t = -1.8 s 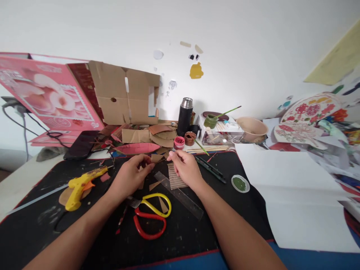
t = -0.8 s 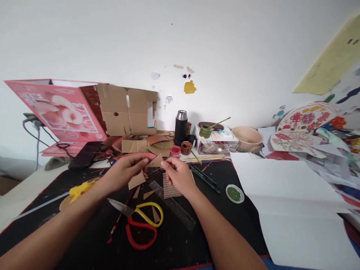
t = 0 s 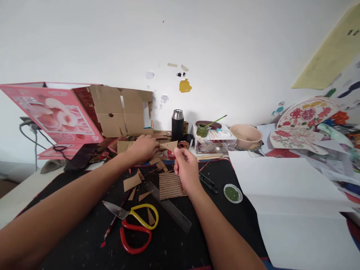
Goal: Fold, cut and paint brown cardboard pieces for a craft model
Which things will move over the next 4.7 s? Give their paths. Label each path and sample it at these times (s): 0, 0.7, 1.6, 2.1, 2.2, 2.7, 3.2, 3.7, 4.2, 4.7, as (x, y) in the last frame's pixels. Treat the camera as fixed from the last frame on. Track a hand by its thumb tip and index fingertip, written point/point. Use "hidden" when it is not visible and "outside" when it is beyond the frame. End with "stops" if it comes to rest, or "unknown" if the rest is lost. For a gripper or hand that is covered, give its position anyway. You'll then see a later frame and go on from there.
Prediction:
small cardboard triangle: (171, 146) (169, 147) (168, 148) (163, 152) stops
large flattened cardboard box: (122, 111) (122, 111) (122, 111) (122, 111) (122, 111) (122, 111) (122, 111) (122, 111) (122, 111) (120, 139)
curved plain cardboard rectangle: (125, 147) (143, 136) (136, 156) stops
left hand: (158, 148)/(157, 150) (140, 128)/(144, 127) (161, 172)/(168, 163) (153, 156)/(155, 158) (153, 153)/(155, 155) (152, 147)/(151, 148) (150, 141)/(149, 143) (154, 149)/(156, 145) (150, 138)/(151, 136) (152, 141)/(153, 140)
right hand: (175, 147)/(174, 157) (173, 148)/(173, 158) (172, 149)/(171, 158) (168, 152)/(166, 160) stops

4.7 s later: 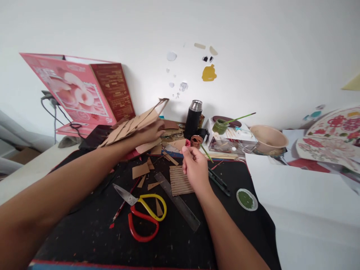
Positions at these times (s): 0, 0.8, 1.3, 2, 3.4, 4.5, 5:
small cardboard triangle: (179, 144) (178, 146) (173, 149) (169, 154) (162, 157) (157, 160) (184, 143)
large flattened cardboard box: (134, 124) (144, 103) (142, 94) (140, 94) (152, 93) stops
left hand: (164, 131)/(166, 130) (139, 101)/(140, 85) (142, 75)/(142, 68) (137, 81)/(134, 67) (164, 127)/(164, 128) (162, 120)/(155, 125) (171, 161)/(173, 159)
right hand: (183, 145)/(181, 154) (182, 145)/(180, 155) (178, 149)/(176, 159) (173, 154)/(172, 164) (168, 158)/(166, 166) (162, 162)/(160, 168) (188, 143)/(185, 154)

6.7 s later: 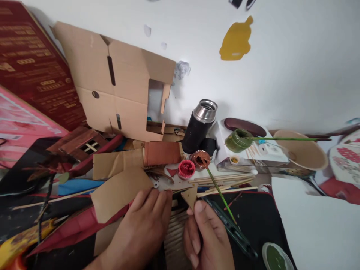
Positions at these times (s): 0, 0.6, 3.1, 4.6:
small cardboard triangle: (190, 197) (186, 207) (173, 217) (177, 210)
black desk mat with red edge: (149, 251) outside stops
left hand: (165, 206)/(170, 197) (160, 181)/(167, 177) (176, 167)/(173, 163) (146, 238)/(162, 225)
right hand: (198, 201)/(184, 216) (198, 215)/(184, 219) (182, 222)/(177, 230) (187, 223)/(182, 224)

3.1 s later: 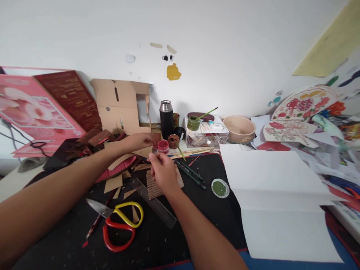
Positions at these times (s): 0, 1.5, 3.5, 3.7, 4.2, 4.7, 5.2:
curved plain cardboard rectangle: (119, 160) (119, 160) (139, 143) (139, 165) (136, 166) stops
red cardboard boat hull: (116, 170) (116, 170) hidden hidden (114, 162) (121, 160) (91, 158)
left hand: (155, 144)/(154, 144) (135, 177)/(144, 171) (136, 156)/(144, 136) (138, 172)/(148, 155) (116, 170)/(106, 147) (112, 169)/(116, 152) (80, 163)/(87, 146)
right hand: (149, 153)/(149, 161) (151, 151)/(153, 162) (150, 150)/(150, 161) (149, 151)/(148, 161) (146, 153)/(147, 163) (142, 157)/(145, 167) (140, 157)/(143, 167)

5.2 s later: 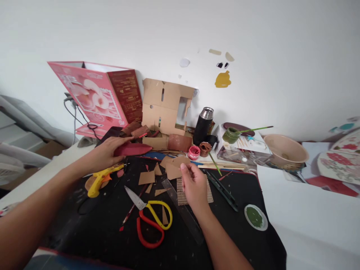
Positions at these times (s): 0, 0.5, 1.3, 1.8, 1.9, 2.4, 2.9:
small cardboard triangle: (180, 161) (179, 162) (189, 155) (186, 157) (184, 157) (184, 158) (178, 161)
curved plain cardboard rectangle: (173, 170) (173, 170) (180, 174) (162, 184) stops
red cardboard boat hull: (133, 149) (140, 154) (134, 151) stops
left hand: (126, 152)/(132, 138) (132, 156)/(141, 144) (176, 173)/(180, 165) (156, 172)/(162, 169) (162, 169)/(168, 166) (181, 167)/(182, 161) (182, 166)/(184, 159)
right hand: (182, 163)/(180, 171) (181, 163)/(180, 173) (194, 156)/(189, 167) (191, 157)/(186, 168) (190, 158)/(186, 169) (188, 158)/(184, 168) (184, 160)/(180, 171)

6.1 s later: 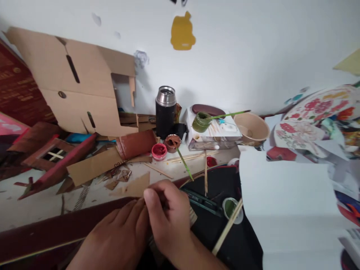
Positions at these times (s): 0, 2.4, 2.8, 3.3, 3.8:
small red craft piece: hidden hidden (80, 163) (125, 187) (118, 179)
right hand: (144, 195)/(140, 202) (143, 189)/(145, 198) (149, 193)/(150, 202) (144, 191)/(146, 200) (146, 182)/(149, 192)

